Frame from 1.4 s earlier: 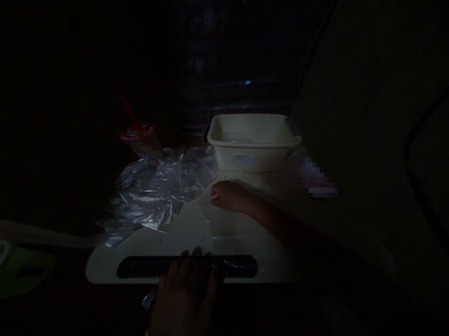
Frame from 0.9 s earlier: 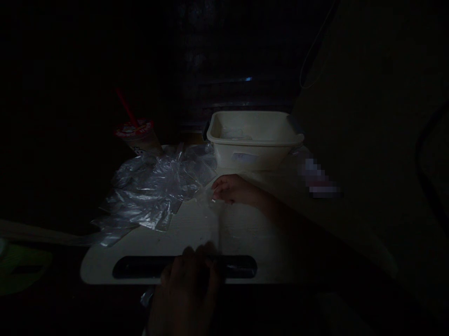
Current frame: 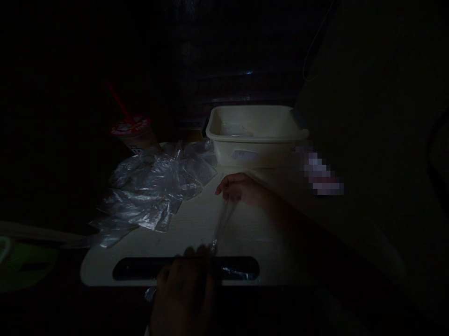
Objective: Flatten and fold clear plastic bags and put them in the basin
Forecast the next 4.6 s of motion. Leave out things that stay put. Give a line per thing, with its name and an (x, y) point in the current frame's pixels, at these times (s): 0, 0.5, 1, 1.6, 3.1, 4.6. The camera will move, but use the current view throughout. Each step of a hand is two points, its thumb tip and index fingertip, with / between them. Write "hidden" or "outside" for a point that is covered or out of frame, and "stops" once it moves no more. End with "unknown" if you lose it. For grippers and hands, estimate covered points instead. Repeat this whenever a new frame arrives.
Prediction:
left hand: (207, 272)/(213, 256) (208, 274)/(218, 253) (217, 283)/(228, 265) (226, 233)/(230, 211) (231, 242)/(232, 214) (232, 280)/(248, 254)
right hand: (227, 192)/(222, 191) (230, 192)/(224, 185) (236, 197)/(222, 189) (238, 196)/(224, 190) (218, 198)/(216, 177) (278, 175)/(274, 181)

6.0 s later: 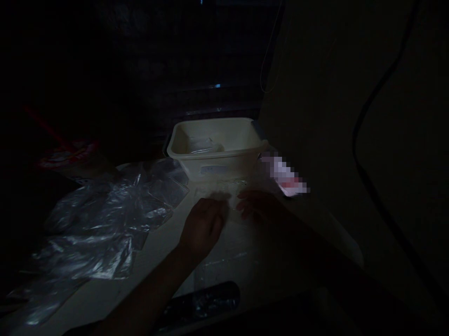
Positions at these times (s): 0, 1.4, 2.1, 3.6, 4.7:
clear plastic bag: (226, 239) (228, 244) (228, 240) (233, 248) (232, 252)
left hand: (223, 216)/(229, 208) (199, 331)/(212, 289) (203, 327)/(223, 298) (203, 257)/(203, 239) (197, 268)/(201, 241)
right hand: (246, 200)/(240, 199) (267, 304)/(255, 286) (281, 301)/(268, 283) (268, 245)/(259, 237) (266, 242)/(261, 229)

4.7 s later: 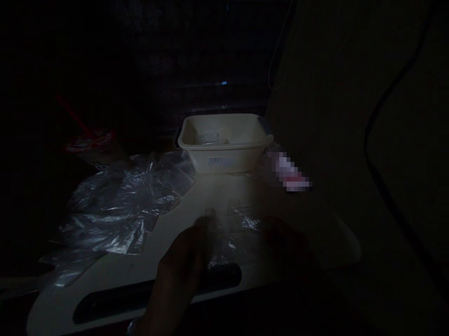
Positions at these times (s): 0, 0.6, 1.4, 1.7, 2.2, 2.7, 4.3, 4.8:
left hand: (203, 248)/(206, 225) (228, 246)/(224, 220) (224, 250)/(225, 221) (226, 250)/(222, 221) (231, 249)/(221, 219) (230, 249)/(218, 217) (225, 242)/(219, 216) (251, 265)/(258, 249)
right hand: (267, 230)/(262, 219) (267, 227)/(261, 218) (212, 248)/(214, 215) (222, 247)/(224, 215) (244, 232)/(245, 209) (248, 230)/(251, 208) (259, 219)/(256, 204) (263, 217)/(260, 202)

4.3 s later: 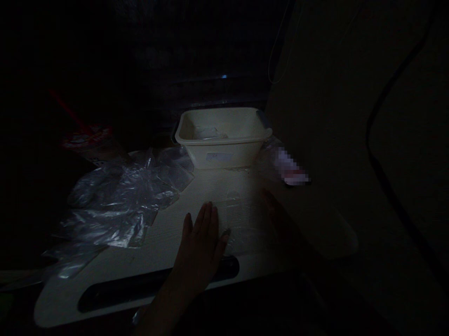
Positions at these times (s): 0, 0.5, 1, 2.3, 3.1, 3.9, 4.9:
clear plastic bag: (237, 225) (236, 226) (236, 221) (212, 196) (212, 189) (217, 196) (213, 198)
left hand: (223, 236)/(218, 211) (248, 258)/(255, 242) (244, 250)/(250, 245) (201, 176)/(207, 178) (202, 184)/(205, 191) (197, 190)/(199, 193) (208, 206)/(214, 187)
right hand: (257, 213)/(254, 199) (261, 212)/(258, 197) (269, 211)/(265, 189) (227, 180)/(224, 189) (233, 179)/(234, 185) (237, 180)/(237, 186) (212, 209)/(207, 186)

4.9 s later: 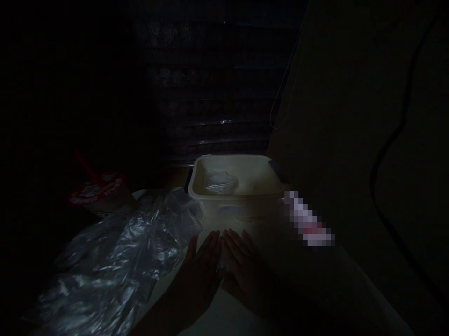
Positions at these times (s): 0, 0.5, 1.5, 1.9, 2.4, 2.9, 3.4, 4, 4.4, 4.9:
clear plastic bag: (226, 259) (227, 259) (235, 260) (239, 260) (235, 264) (236, 289) (224, 253) (231, 258) (232, 261) (233, 262)
left hand: (219, 271)/(226, 244) (221, 274)/(225, 244) (222, 274)/(225, 243) (220, 274)/(225, 244) (217, 254)/(226, 237) (235, 274)/(230, 283) (220, 244)/(222, 235) (223, 249)/(228, 246) (222, 253)/(227, 248) (220, 252)/(225, 254)
right hand: (225, 278)/(219, 243) (227, 276)/(226, 242) (248, 260)/(256, 234) (265, 232)/(259, 230) (251, 240)/(250, 243) (244, 244)/(240, 239) (240, 238)/(234, 244) (237, 258)/(244, 265) (240, 253)/(248, 265) (240, 252)/(245, 260)

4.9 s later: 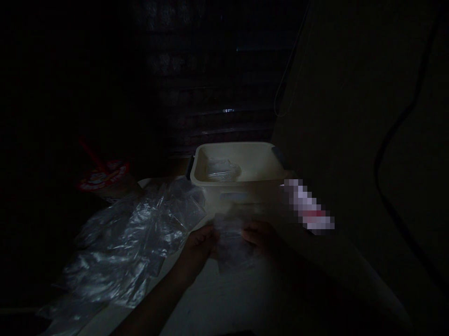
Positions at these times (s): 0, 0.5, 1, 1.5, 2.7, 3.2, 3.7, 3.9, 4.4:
left hand: (221, 234)/(226, 236) (217, 243)/(227, 241) (232, 257)/(232, 229) (230, 263)/(232, 233) (232, 261)/(231, 233) unknown
right hand: (241, 235)/(246, 242) (246, 221)/(242, 227) (231, 256)/(227, 227) (230, 264)/(228, 230) unknown

